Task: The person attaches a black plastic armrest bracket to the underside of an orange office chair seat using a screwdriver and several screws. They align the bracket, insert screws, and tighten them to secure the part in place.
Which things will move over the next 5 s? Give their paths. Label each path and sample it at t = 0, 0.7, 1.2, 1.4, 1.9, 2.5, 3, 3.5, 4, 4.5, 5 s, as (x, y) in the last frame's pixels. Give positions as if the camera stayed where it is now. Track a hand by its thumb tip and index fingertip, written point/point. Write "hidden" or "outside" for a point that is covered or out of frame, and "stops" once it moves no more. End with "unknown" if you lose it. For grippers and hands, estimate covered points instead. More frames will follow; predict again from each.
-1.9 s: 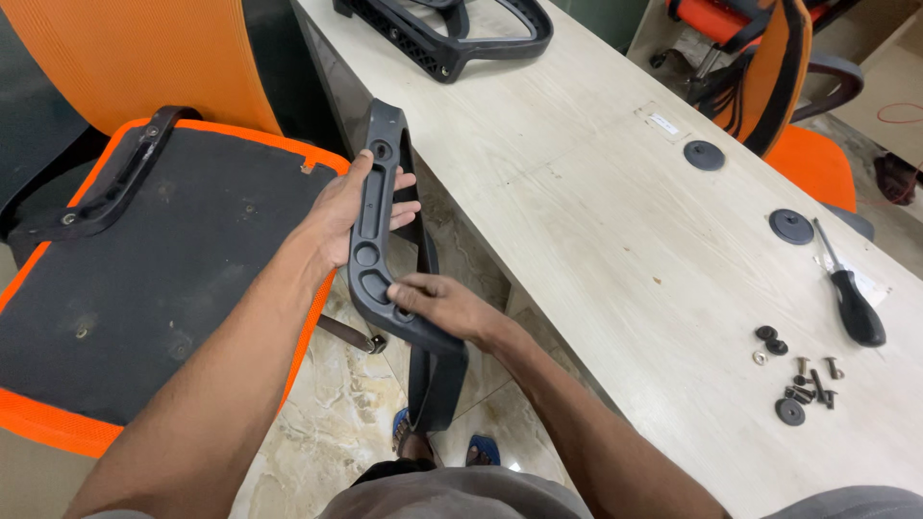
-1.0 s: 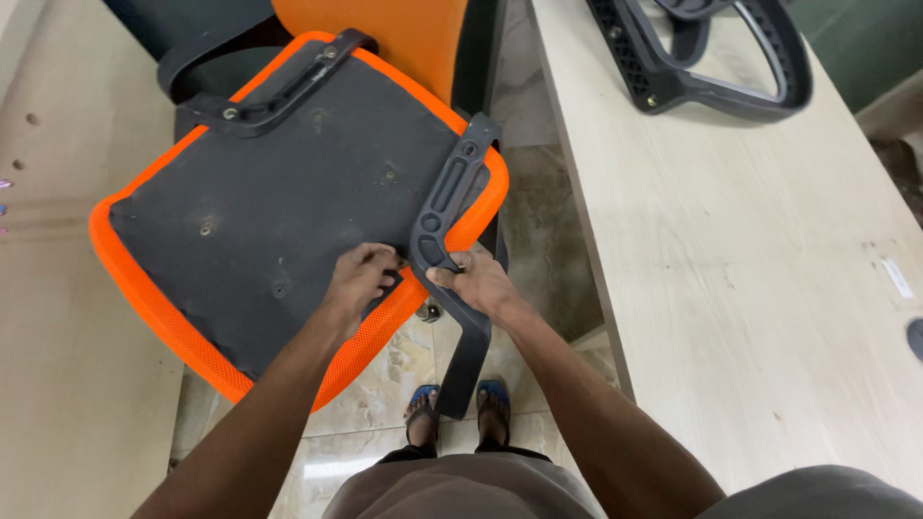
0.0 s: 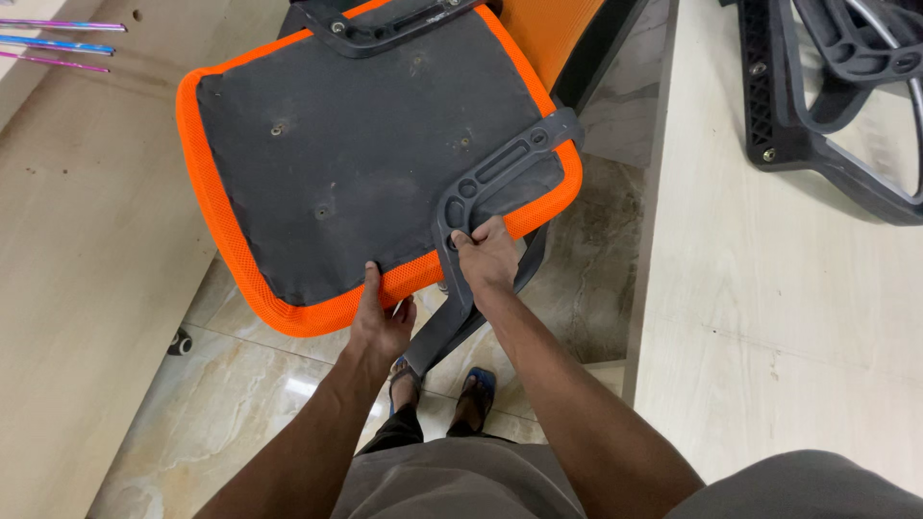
black plastic armrest bracket: (461, 199) (463, 191) (467, 191) (472, 190) (470, 188) (465, 189) (467, 200) (477, 195) (481, 193) stops
left hand: (370, 267)/(391, 284) (384, 266)/(402, 279) (389, 273)/(409, 286) (396, 275)/(414, 297) (399, 277)/(419, 297) (398, 276)/(415, 299) (450, 235)/(422, 231) (491, 211)/(486, 163) (497, 211)/(492, 163) stops
right hand: (455, 232)/(473, 242) (453, 224)/(472, 251) (443, 290)/(484, 240) (445, 284)/(486, 238) (445, 278)/(486, 232) (443, 270)/(487, 235) (455, 264)/(491, 237) (583, 166)/(612, 159) (570, 169)/(571, 132) (572, 165)/(575, 126) (574, 168)/(581, 127)

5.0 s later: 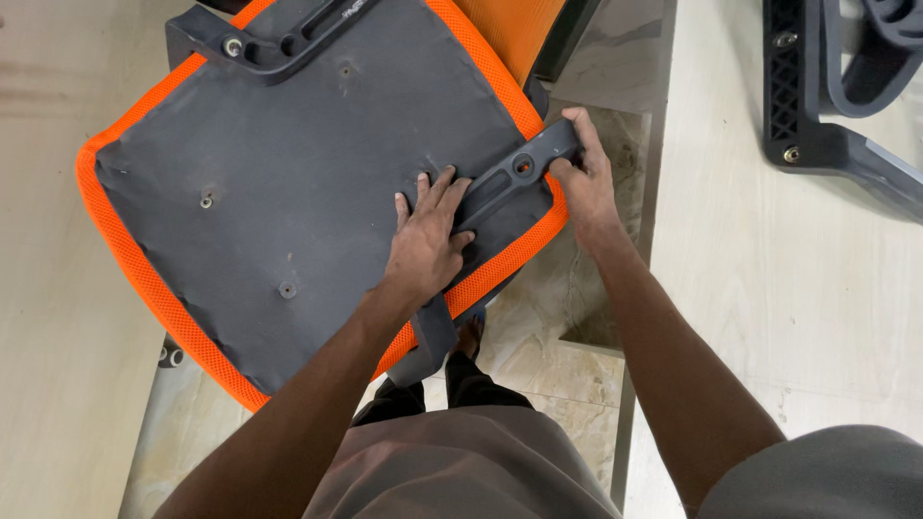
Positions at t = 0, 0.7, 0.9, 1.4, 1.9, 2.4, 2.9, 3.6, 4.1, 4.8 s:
orange chair seat with black underside: (314, 187) (314, 187) (314, 187) (310, 197) (324, 204) (334, 201) (328, 199) (327, 189) stops
left hand: (466, 238)/(463, 182) (465, 232)/(459, 180) (464, 229)/(460, 179) (469, 229)/(464, 171) (454, 212)/(462, 184) (458, 213)/(434, 172) (456, 215)/(436, 172) (455, 216)/(435, 171) (461, 215)/(465, 191) (459, 214)/(466, 192)
right hand: (555, 170)/(559, 116) (558, 164)/(569, 118) (562, 159)/(574, 122) (554, 155)/(563, 163) (532, 231)/(542, 222) (453, 346)/(451, 346) (456, 330)/(457, 350) (556, 170)/(577, 166) (557, 167)/(561, 168) (555, 162)/(566, 172)

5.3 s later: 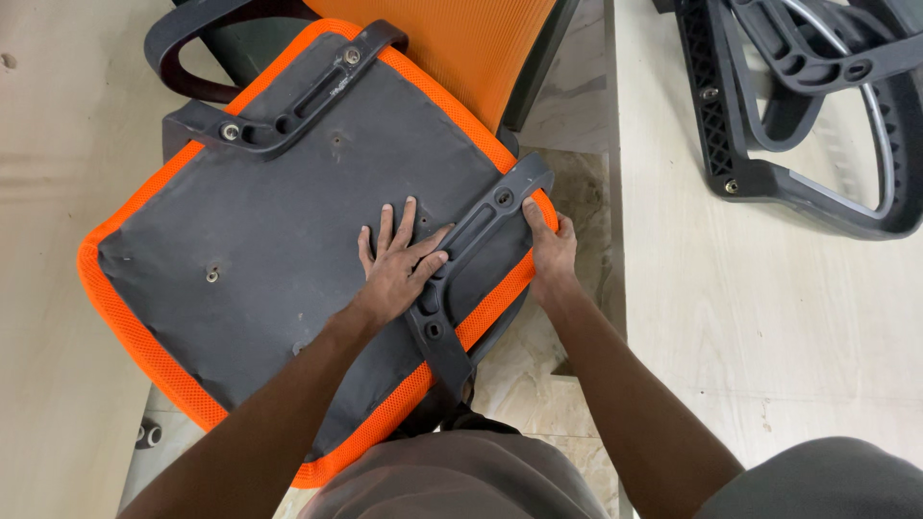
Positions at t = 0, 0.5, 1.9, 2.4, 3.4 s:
black plastic armrest bracket: (436, 275) (440, 277) (395, 230) stops
orange chair seat with black underside: (320, 244) (323, 242) (289, 194) stops
left hand: (444, 255)/(449, 236) (450, 260)/(443, 228) (496, 286)/(497, 277) (580, 475)/(586, 467) outside
right hand: (527, 201)/(539, 211) (535, 211)/(540, 213) (545, 281)/(540, 279) (627, 470)/(620, 458) outside

